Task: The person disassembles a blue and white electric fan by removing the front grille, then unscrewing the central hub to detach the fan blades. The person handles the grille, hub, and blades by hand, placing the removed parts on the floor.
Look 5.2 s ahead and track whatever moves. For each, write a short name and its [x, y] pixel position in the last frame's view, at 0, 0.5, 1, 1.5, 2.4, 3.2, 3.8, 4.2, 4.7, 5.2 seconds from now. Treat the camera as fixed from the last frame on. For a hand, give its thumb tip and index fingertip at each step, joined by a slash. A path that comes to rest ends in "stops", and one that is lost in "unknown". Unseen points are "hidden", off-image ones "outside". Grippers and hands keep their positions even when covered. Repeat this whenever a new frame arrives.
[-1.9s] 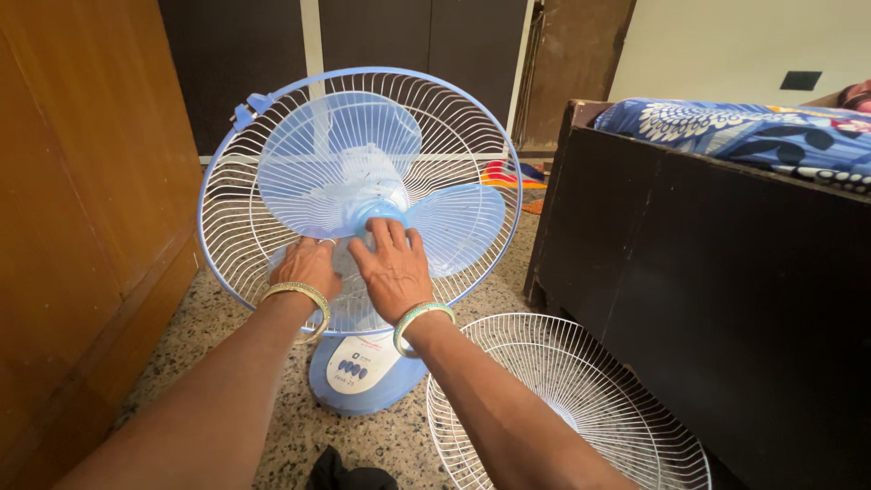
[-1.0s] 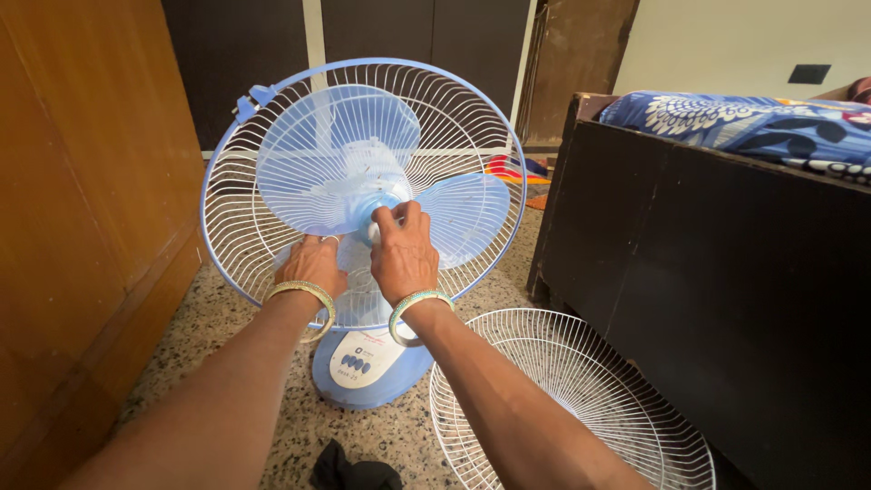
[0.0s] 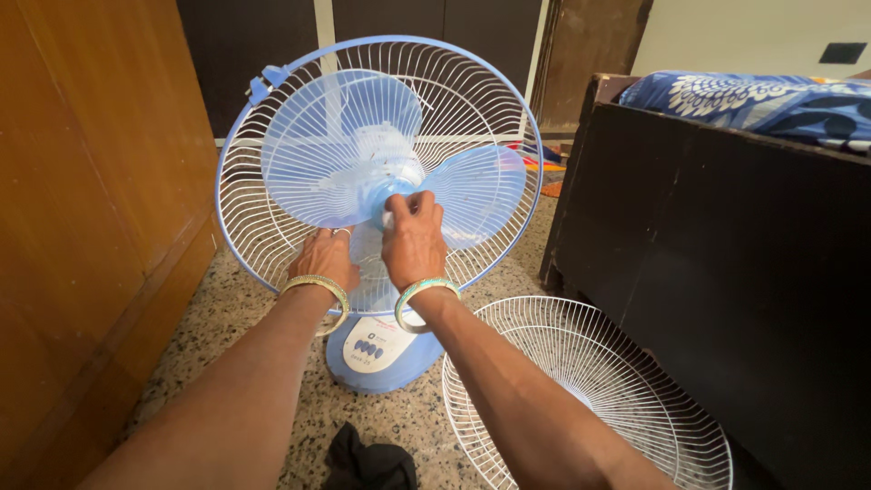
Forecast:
left hand: [356, 273]/[349, 223] [357, 275]/[347, 228] [356, 273]/[341, 233] [354, 269]/[338, 243] [392, 210]/[398, 225] [403, 217]/[390, 223] [403, 218]/[386, 218] [402, 211]/[390, 222] [410, 214]/[388, 225] [407, 214]/[385, 217]
right hand: [386, 233]/[387, 207] [386, 229]/[397, 205] [393, 224]/[405, 205] [388, 231]/[390, 208] [439, 187]/[442, 176] [460, 170]/[512, 139] [454, 168]/[463, 134] [425, 178]/[425, 162] [434, 196]/[429, 184] [441, 192]/[434, 192]

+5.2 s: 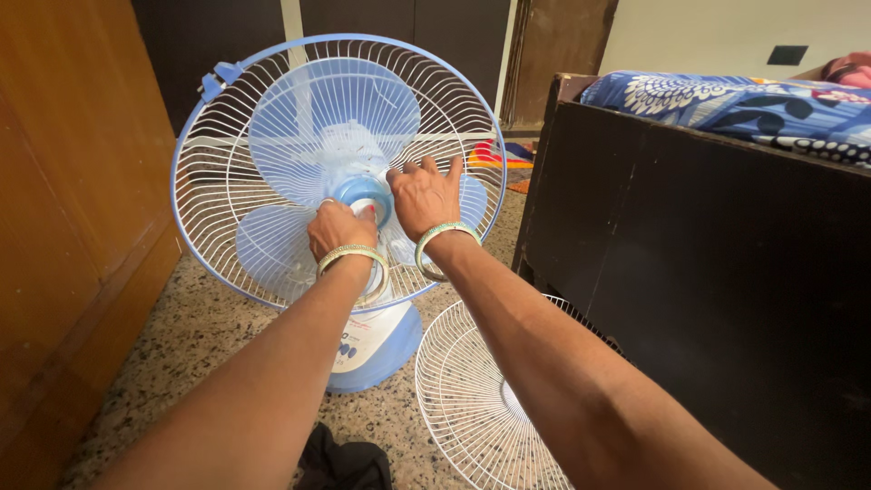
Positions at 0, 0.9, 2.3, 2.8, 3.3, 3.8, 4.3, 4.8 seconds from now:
left hand: [371, 211]/[349, 214] [350, 207]/[362, 233] [360, 204]/[342, 222] [358, 205]/[357, 219] [353, 203]/[355, 225] [340, 206]/[345, 232] [357, 206]/[354, 220] [364, 214]/[345, 220]

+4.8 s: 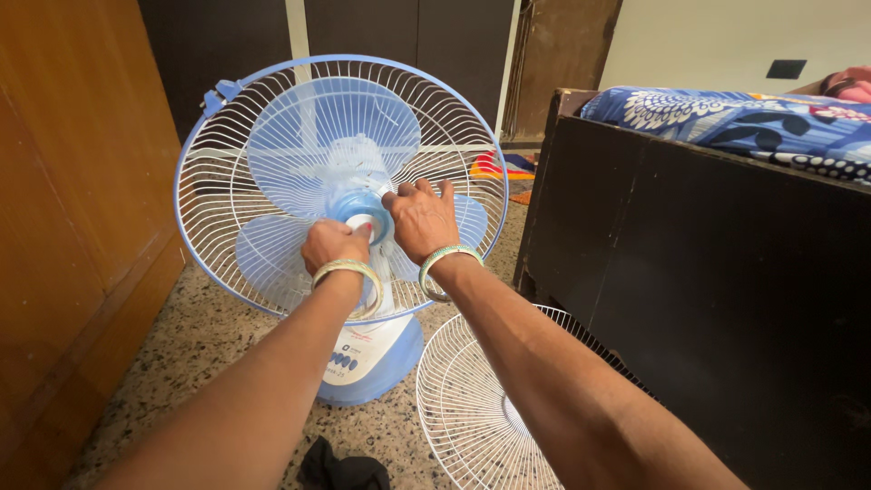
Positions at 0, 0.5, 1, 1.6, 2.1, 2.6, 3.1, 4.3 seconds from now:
white round hub cap: [362, 226] [361, 230] [434, 320] [526, 435] [526, 435] [526, 435] [526, 435] hidden
left hand: [368, 229]/[349, 234] [347, 219]/[347, 240] [353, 218]/[340, 244] [366, 242]/[358, 257] [374, 245]/[370, 255] [400, 274]/[403, 275] [438, 336]/[441, 336] [445, 418]/[416, 400]
right hand: [405, 216]/[389, 209] [406, 217]/[387, 208] [408, 218]/[389, 209] [408, 218]/[392, 209] [407, 230]/[387, 211] [419, 275]/[403, 259] [444, 344]/[439, 330] [531, 479]/[514, 447]

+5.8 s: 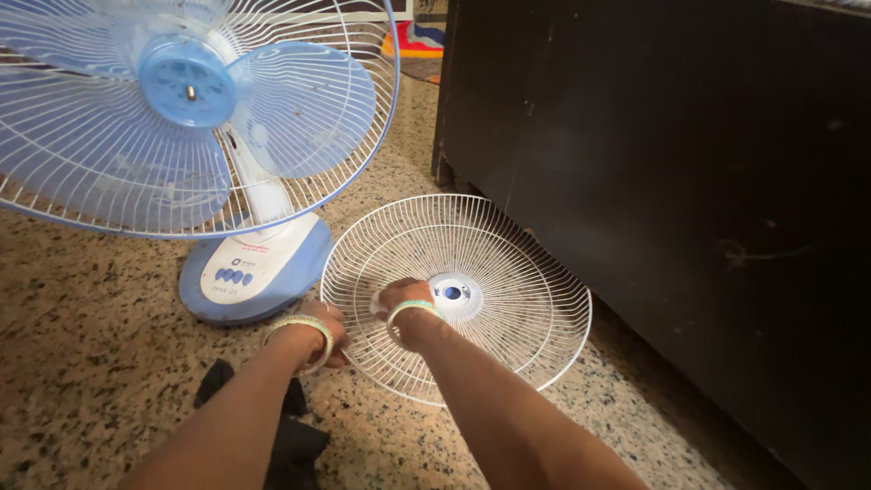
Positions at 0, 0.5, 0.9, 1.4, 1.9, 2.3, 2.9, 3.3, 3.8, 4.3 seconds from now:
translucent blue three-blade fan rotor: [188, 84] [188, 84] [188, 84] [188, 84] [188, 84] [188, 84] [152, 65] [153, 66] [145, 63] [130, 60]
left hand: [350, 338]/[352, 334] [353, 329]/[333, 285] [361, 322]/[335, 285] [341, 291]/[310, 257] [282, 233]/[263, 208] [194, 132]/[160, 116] [98, 63]/[16, 4] [106, 86]/outside [50, 105]/outside [26, 64]/outside
right hand: [389, 314]/[384, 305] [417, 306]/[410, 298] [409, 287]/[414, 270] [349, 261]/[345, 238] [293, 204]/[280, 187] [206, 148]/[194, 137] [124, 64]/[144, 26] [109, 77]/[165, 8] [110, 96]/outside [114, 82]/outside

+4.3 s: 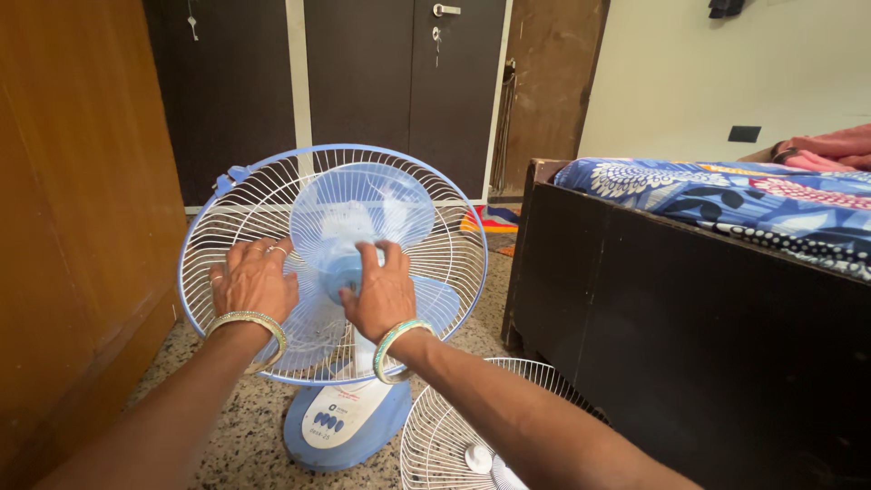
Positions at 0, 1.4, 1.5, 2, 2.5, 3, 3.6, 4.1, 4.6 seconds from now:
left hand: [294, 279]/[288, 242] [281, 258]/[275, 216] [276, 251]/[265, 207] [254, 236]/[222, 183] [252, 239]/[228, 181] [262, 234]/[231, 183] [249, 231]/[218, 191] [223, 264]/[208, 225] [211, 275]/[201, 246]
right hand: [345, 295]/[359, 242] [338, 297]/[376, 270] [336, 295]/[381, 275] [333, 295]/[374, 270] [353, 301]/[348, 266] [340, 295]/[372, 254] [361, 300]/[352, 261] [353, 306]/[363, 265] [334, 292]/[379, 265]

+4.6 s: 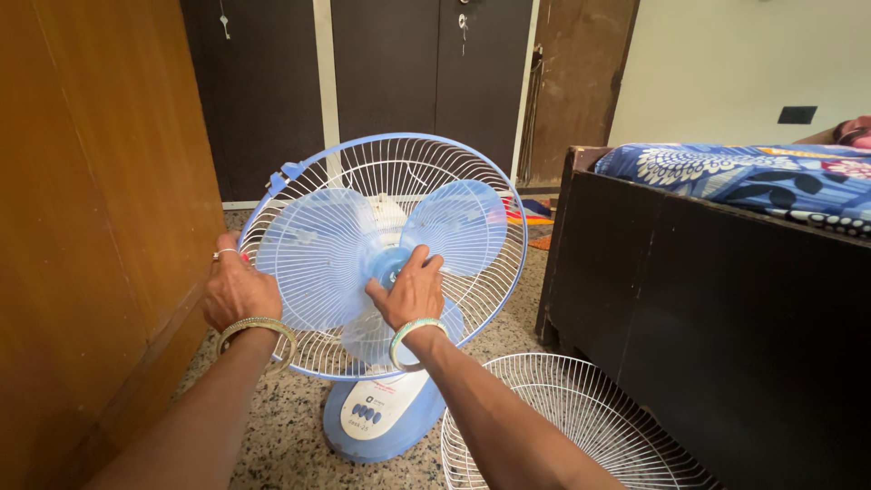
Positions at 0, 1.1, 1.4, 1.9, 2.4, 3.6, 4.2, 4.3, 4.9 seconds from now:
left hand: [248, 270]/[237, 241] [256, 274]/[239, 247] [268, 271]/[235, 232] [259, 267]/[240, 208] [266, 256]/[232, 220] [259, 237]/[221, 204] [363, 243]/[375, 201] [359, 237]/[371, 192] [342, 229]/[323, 170]

